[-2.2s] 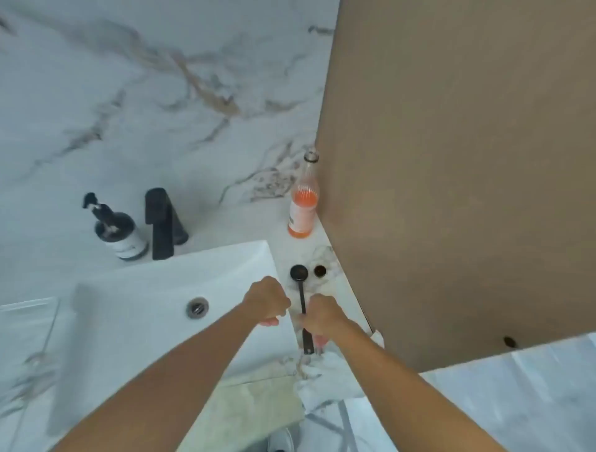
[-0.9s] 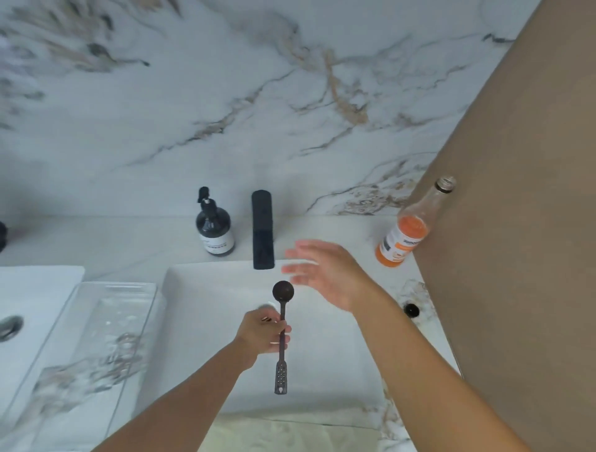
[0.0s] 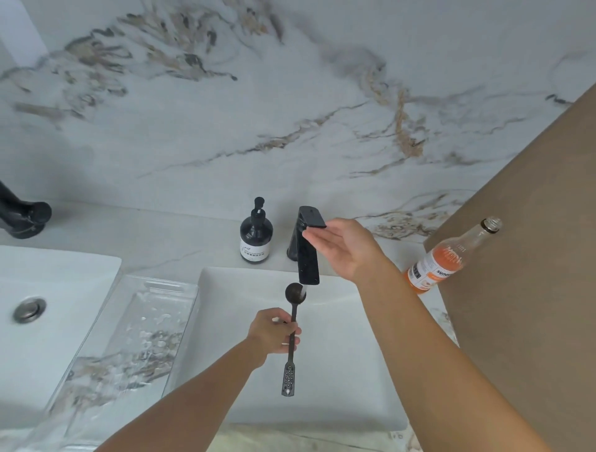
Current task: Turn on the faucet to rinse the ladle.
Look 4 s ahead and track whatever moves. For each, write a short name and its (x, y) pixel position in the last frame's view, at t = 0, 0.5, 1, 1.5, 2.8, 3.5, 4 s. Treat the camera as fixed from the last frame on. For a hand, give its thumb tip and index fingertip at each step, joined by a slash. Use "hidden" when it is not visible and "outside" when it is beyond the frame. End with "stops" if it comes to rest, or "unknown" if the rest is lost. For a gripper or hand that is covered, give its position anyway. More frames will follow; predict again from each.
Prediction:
small dark long-handled ladle: (292, 338) (302, 346) (306, 337) (323, 306) (326, 321) (324, 324) (330, 326)
left hand: (294, 328)/(290, 324) (305, 333)/(302, 332) (307, 301)/(315, 306) (303, 293)/(310, 289) (304, 267)/(301, 284) (306, 278)/(303, 285) (307, 282)/(314, 282)
right hand: (324, 226)/(318, 224) (301, 304)/(302, 306) (301, 290)/(298, 297) (331, 305)/(347, 324) (333, 328)/(348, 353) (329, 328)/(342, 349) (336, 334)/(338, 358)

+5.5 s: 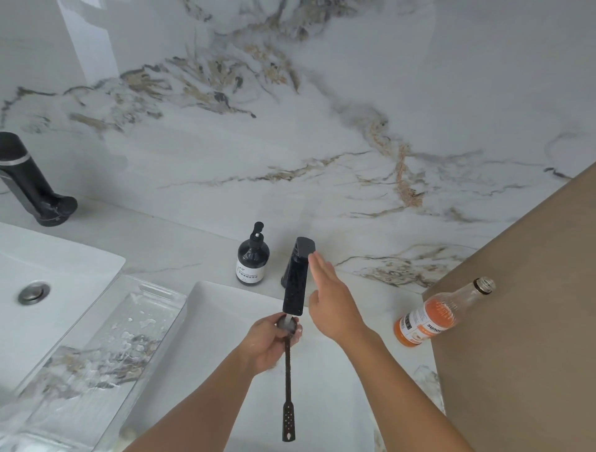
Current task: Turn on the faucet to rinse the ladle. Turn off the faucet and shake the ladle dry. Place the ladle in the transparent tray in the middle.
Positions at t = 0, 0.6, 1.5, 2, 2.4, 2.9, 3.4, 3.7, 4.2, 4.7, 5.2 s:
small dark long-handled ladle: (288, 376) (286, 358) (320, 319) (324, 330) (311, 329) (256, 346) (116, 306) (102, 351) (112, 352) (106, 360) (98, 366)
left hand: (286, 340)/(298, 321) (284, 328)/(296, 305) (332, 307)/(347, 279) (335, 311)/(344, 274) (335, 311)/(318, 294) (255, 309)/(248, 320) (136, 272)/(132, 280) (102, 347)/(113, 345) (111, 349)/(115, 347) (104, 355)/(109, 354) (73, 366)/(72, 369)
right hand: (317, 291)/(309, 254) (259, 384)/(274, 404) (277, 331)/(310, 344) (287, 354)/(313, 370) (286, 361)/(279, 366) (261, 387)/(273, 399) (102, 356)/(114, 353) (79, 395)/(90, 388) (98, 392)/(109, 387) (101, 396)/(105, 389) (88, 406)/(99, 407)

